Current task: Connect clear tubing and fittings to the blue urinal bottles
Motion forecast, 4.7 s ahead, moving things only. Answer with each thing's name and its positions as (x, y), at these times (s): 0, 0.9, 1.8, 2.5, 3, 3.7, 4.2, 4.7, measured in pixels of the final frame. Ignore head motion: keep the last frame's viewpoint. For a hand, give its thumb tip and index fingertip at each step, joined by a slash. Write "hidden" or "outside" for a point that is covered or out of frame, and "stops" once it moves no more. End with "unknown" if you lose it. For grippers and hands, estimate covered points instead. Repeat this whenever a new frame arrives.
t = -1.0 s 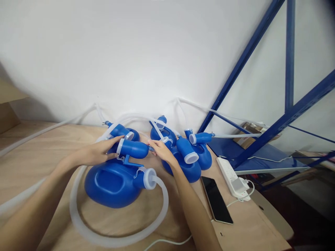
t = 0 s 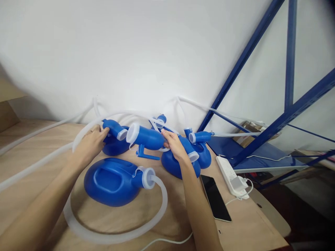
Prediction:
blue urinal bottle: (113, 181) (113, 181) (113, 181) (113, 181) (113, 181) (119, 189) (121, 197) (114, 215)
blue funnel attachment with hook and clear lid: (147, 138) (146, 174) (211, 189) (128, 179) (120, 158) (100, 172) (121, 170) (115, 186)
blue urinal bottle: (115, 141) (97, 131) (109, 135) (106, 133) (69, 134) stops
clear corrugated tube with screw cap: (110, 239) hidden outside hidden hidden (145, 242) outside outside
left hand: (105, 138)/(109, 134) (84, 126)/(84, 123) (94, 129)/(94, 127) (91, 143)/(103, 138) (100, 143)/(121, 139) (92, 190)/(94, 164) (111, 188)/(111, 155) (95, 203)/(101, 183)
right hand: (161, 128)/(162, 139) (167, 146)/(162, 142) (233, 151)/(225, 146) (153, 150)/(151, 146) (143, 143)/(143, 141) (135, 198)/(137, 167) (150, 194)/(145, 171) (158, 178)/(160, 159)

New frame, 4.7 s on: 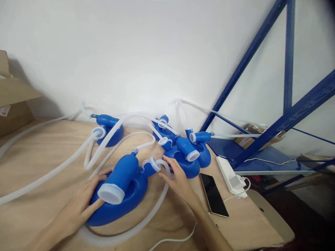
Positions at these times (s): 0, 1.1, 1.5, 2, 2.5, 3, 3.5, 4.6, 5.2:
blue urinal bottle: (120, 201) (120, 141) (112, 141) (122, 141) (110, 138) stops
blue funnel attachment with hook and clear lid: (121, 177) (124, 123) (113, 122) (120, 126) (112, 120) stops
blue urinal bottle: (182, 161) (182, 161) (182, 161) (159, 150) (134, 143) (130, 138) (142, 139) (142, 132) (142, 132)
blue urinal bottle: (200, 152) (200, 152) (200, 152) (200, 152) (200, 152) (200, 152) (196, 151) (155, 168) (153, 170)
clear corrugated tube with screw cap: (123, 238) (131, 165) (122, 163) (123, 171) (110, 160) (102, 140) stops
clear corrugated tube with screw cap: (233, 136) (233, 136) (233, 136) (233, 136) (233, 136) (233, 136) (233, 136) (221, 170) (215, 166)
clear lid with retaining ring: (193, 137) (193, 137) (193, 137) (193, 137) (193, 137) (193, 137) (194, 138) (149, 142) (144, 145)
left hand: (103, 191)/(108, 174) (120, 133)/(109, 132) (110, 131)/(100, 130) (120, 141)/(116, 134) (115, 137)/(111, 133) (135, 142)/(122, 127) (137, 153)/(136, 141) (153, 145)/(152, 139) (145, 145)/(146, 146)
right hand: (160, 173)/(162, 155) (158, 195)/(155, 185) (184, 168)/(186, 164) (160, 160)/(176, 148) (137, 155)/(149, 141) (136, 154)/(137, 147) (198, 145)/(212, 141) (151, 154)/(156, 137) (148, 153)/(153, 143)

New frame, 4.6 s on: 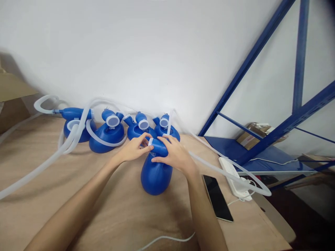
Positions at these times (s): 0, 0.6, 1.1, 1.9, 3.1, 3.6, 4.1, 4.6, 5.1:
blue urinal bottle: (157, 171) (154, 172) (157, 175) (160, 177) (160, 179) (160, 179) (160, 178) (158, 180) (158, 181)
clear corrugated tube with screw cap: (230, 176) (222, 170) (225, 171) (224, 167) (222, 165) (224, 168) (226, 168) (224, 164) (228, 164)
clear lid with retaining ring: (150, 143) (145, 146) (145, 147) (149, 159) (138, 168) (134, 172) (129, 167) stops
left hand: (155, 146)/(154, 139) (146, 145)/(147, 147) (142, 136)/(146, 142) (160, 161)/(159, 159) (152, 157)/(142, 157) (133, 178)/(132, 171) (156, 156)/(156, 136) (161, 158)/(158, 148) (160, 159)/(156, 151)
right hand: (153, 156)/(158, 137) (149, 154)/(155, 143) (154, 156)/(157, 141) (154, 156)/(159, 144) (155, 161)/(157, 145) (175, 144)/(174, 138) (180, 143)/(182, 151) (178, 140)/(179, 146) (176, 153)/(173, 141)

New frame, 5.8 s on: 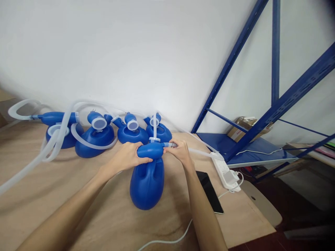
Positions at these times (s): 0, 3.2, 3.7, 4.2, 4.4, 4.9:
blue urinal bottle: (147, 182) (155, 193) (157, 192) (159, 192) (163, 178) (162, 178)
clear corrugated tube with screw cap: (204, 153) (201, 168) (199, 169) (202, 170) stops
small clear cap with strap: hidden (150, 146) (148, 147) (146, 147) (144, 151) (140, 153)
left hand: (154, 159)/(139, 155) (149, 144)/(152, 144) (142, 135)/(136, 133) (150, 151)/(138, 156) (149, 154)/(134, 155) (147, 154)/(131, 159)

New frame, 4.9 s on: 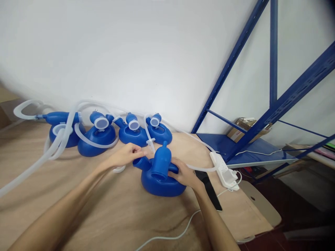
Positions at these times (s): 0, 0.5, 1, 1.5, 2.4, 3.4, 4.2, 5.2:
blue urinal bottle: (163, 177) (160, 174) (152, 169) (148, 166) (145, 166) (144, 166) (145, 165) (142, 171)
clear corrugated tube with screw cap: (203, 169) (203, 169) (203, 169) (203, 169) (189, 151) (189, 170) (190, 144) (202, 167)
small clear cap with strap: (141, 152) (127, 160) (117, 160) hidden hidden hidden hidden hidden
left hand: (149, 153)/(133, 158) (126, 167)/(125, 165) (116, 164)/(122, 158) (128, 160)/(136, 152) (125, 166)/(131, 156) (127, 165)/(131, 156) (127, 164)/(133, 154) (116, 164)/(127, 154)
right hand: (163, 173)/(161, 162) (160, 176)/(159, 156) (152, 165)/(149, 153) (158, 147)/(154, 138) (166, 125)/(167, 120) (188, 178)/(186, 172) (188, 149)/(191, 137) (159, 136)/(162, 125)

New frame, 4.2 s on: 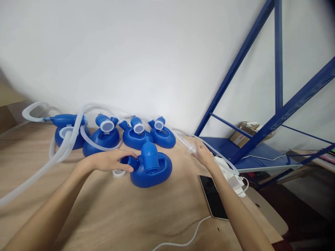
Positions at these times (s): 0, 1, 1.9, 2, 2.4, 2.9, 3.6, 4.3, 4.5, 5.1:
blue urinal bottle: (163, 136) (161, 137) (169, 152) (169, 152) (172, 156) stops
blue urinal bottle: (150, 169) (148, 175) (145, 181) (145, 181) (159, 195) stops
clear corrugated tube with screw cap: (195, 149) (207, 172) stops
clear lid with retaining ring: (159, 125) (158, 126) (162, 138) (163, 138) (164, 140) (165, 142) (166, 143) (158, 150) stops
left hand: (135, 169)/(139, 157) (123, 169)/(134, 158) unknown
right hand: (192, 153)/(195, 141) (163, 139)/(166, 128) (165, 146)/(171, 134) (164, 146)/(173, 133) (162, 150)/(170, 129) (160, 146)/(168, 130) (163, 146)/(169, 130) (162, 153)/(171, 129) (166, 148)/(172, 129) (166, 144)/(170, 130)

